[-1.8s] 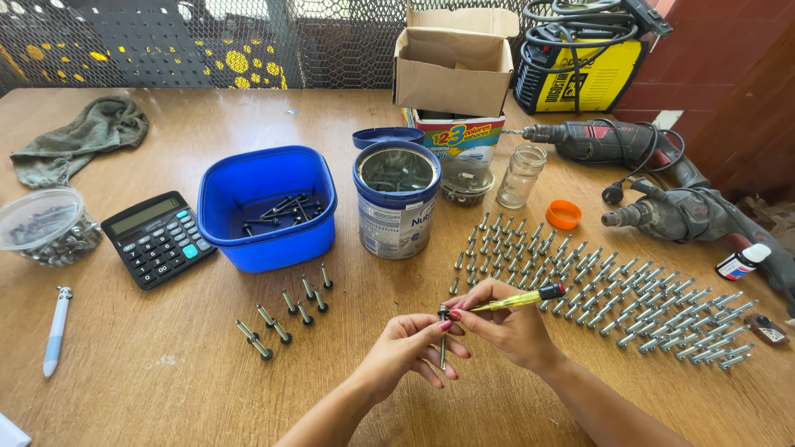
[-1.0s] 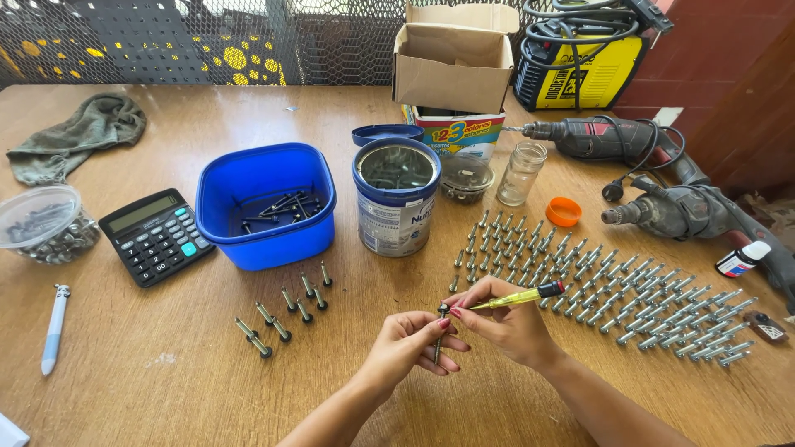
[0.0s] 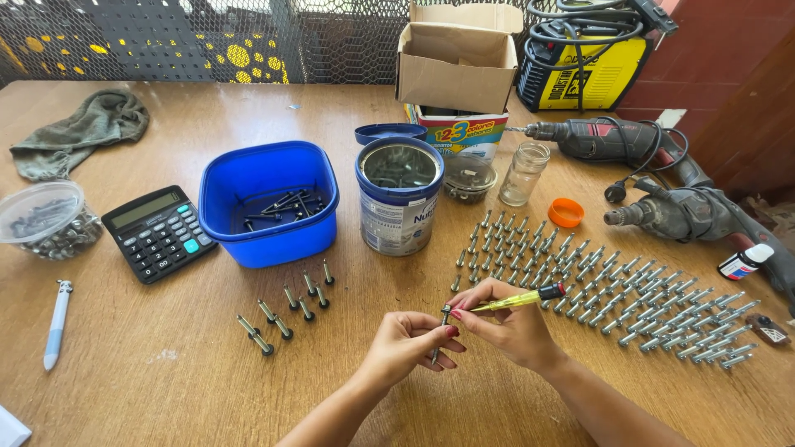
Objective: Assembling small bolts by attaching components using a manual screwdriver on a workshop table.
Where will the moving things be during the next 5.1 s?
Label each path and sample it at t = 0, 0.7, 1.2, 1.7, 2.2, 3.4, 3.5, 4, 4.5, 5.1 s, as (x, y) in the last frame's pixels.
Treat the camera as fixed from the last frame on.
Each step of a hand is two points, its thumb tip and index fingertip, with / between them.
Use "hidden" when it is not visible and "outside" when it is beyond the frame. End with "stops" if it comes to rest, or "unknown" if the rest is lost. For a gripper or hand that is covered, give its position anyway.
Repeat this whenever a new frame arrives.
yellow screwdriver with black and red cap: (514, 300) (518, 299) (512, 301) (513, 297) (520, 293) (516, 297) (516, 298) (537, 288) (519, 299) (518, 295)
left hand: (456, 329)/(459, 334) (452, 325)/(468, 333) (461, 335)/(456, 339) (455, 328)/(462, 339) (451, 325)/(462, 337) (446, 319)/(463, 330) (445, 317)/(463, 330) (440, 313)/(459, 328) (449, 318)/(463, 332) (454, 327)/(464, 340)
right hand: (459, 317)/(464, 311) (462, 314)/(467, 309) (458, 318)/(462, 310) (459, 314)/(464, 309) (463, 312)/(469, 305) (462, 315)/(465, 310) (462, 315)/(465, 310) (474, 298)/(480, 290) (462, 316)/(467, 308) (461, 314)/(468, 307)

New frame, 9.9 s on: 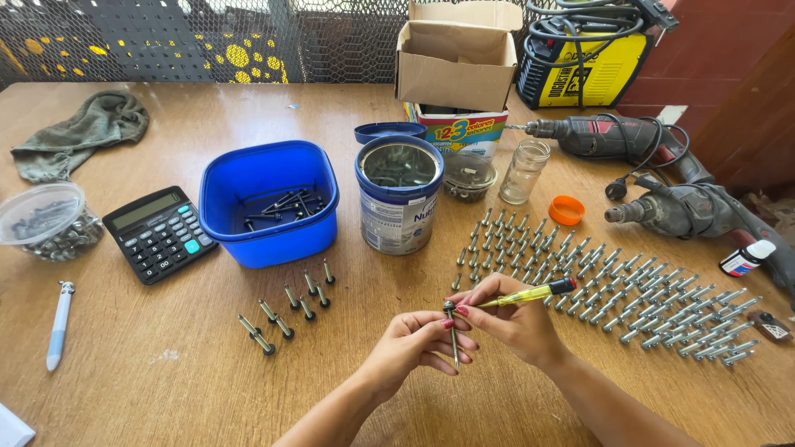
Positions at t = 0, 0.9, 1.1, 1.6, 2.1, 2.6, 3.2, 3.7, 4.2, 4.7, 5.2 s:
yellow screwdriver with black and red cap: (524, 296) (521, 300) (521, 299) (527, 282) (488, 328) (483, 332) (474, 188) (426, 204) (259, 263) (189, 291) (229, 267)
metal bolt with black washer: (453, 335) (449, 337) (451, 338) (443, 325) (438, 313) (439, 313) (423, 154) hidden hidden hidden hidden
left hand: (450, 322)/(465, 329) (455, 325)/(471, 335) (454, 324)/(471, 336) (450, 315)/(461, 317) (447, 311)/(454, 300) (448, 313)/(455, 296) (407, 331)/(405, 307) (318, 374)/(316, 354) outside outside outside
right hand: (464, 314)/(472, 306) (461, 317)/(469, 312) (462, 315)/(469, 309) (479, 289)/(468, 286) (445, 337)/(432, 321) (437, 336)/(437, 328) (436, 177)/(436, 164) (391, 198)/(372, 188) (210, 267)/(178, 282) (142, 298)/(110, 309) (188, 265)/(169, 276)

